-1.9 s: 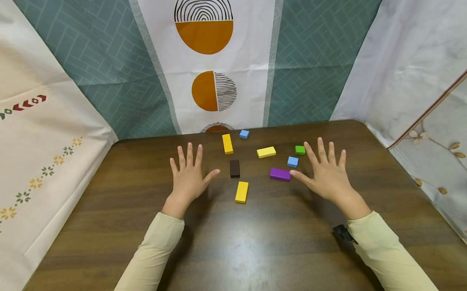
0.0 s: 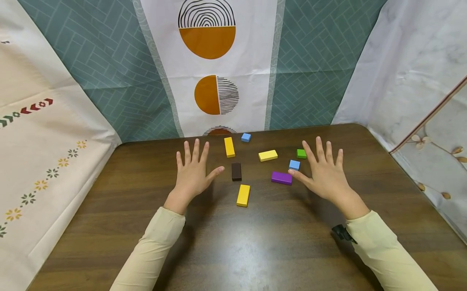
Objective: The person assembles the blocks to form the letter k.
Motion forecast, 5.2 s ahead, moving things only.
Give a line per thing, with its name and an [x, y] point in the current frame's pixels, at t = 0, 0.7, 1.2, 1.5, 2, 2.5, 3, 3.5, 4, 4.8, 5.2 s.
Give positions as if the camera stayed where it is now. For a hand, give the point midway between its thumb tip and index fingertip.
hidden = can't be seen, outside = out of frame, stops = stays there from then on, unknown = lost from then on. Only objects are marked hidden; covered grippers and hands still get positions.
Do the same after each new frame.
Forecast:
left hand: [213, 155] [219, 153] [225, 152] [227, 152] [227, 154] [227, 158] [229, 160] [232, 164] [233, 168] unknown
right hand: [296, 156] [290, 153] [283, 152] [277, 152] [268, 156] [259, 164] [250, 172] [244, 184] [242, 192] [241, 196] [243, 196]

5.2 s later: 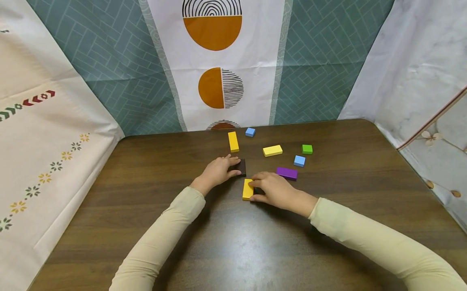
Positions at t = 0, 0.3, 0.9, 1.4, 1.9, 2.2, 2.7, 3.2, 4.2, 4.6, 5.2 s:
right hand: [247, 192] [247, 191] [245, 189] [243, 188] [242, 188] [242, 188] [245, 180] [250, 167] [240, 138] [234, 136] [232, 140]

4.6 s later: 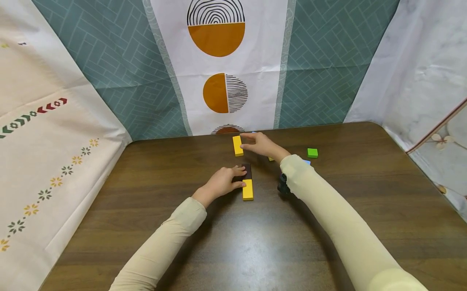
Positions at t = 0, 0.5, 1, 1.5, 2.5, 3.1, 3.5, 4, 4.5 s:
yellow rectangular block: [238, 145] [238, 145] [238, 145] [238, 146] [242, 145] [247, 149] stops
right hand: [239, 140] [236, 144] [236, 143] [235, 143] [239, 142] [244, 146] [244, 148] stops

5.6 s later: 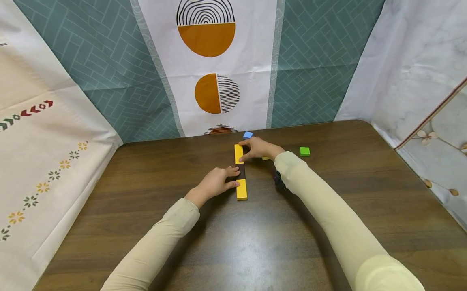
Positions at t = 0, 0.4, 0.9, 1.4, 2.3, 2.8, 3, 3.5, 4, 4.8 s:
small blue square block: [248, 135] [248, 135] [248, 135] [248, 135] [247, 136] [246, 137] [244, 138] [241, 139] [240, 139] [238, 141]
right hand: [236, 152] [235, 150] [240, 126] [247, 128] [246, 135] [245, 136] [243, 136] [240, 137] [239, 137] [236, 140]

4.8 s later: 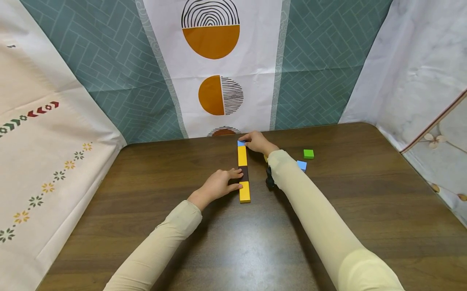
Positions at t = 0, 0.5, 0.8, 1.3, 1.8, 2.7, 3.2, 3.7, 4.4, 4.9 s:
right hand: [240, 141] [240, 141] [240, 140] [240, 135] [245, 132] [268, 144] [273, 152] [275, 156] stops

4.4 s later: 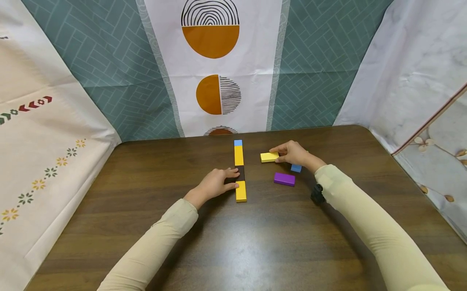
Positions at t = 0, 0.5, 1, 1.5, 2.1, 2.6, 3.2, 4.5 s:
pale yellow rectangular block: [269, 158] [270, 158] [271, 159] [264, 163] [258, 175] [258, 179] stops
right hand: [271, 156] [271, 157] [272, 159] [266, 163] [260, 176] [260, 180] [257, 181] [256, 182]

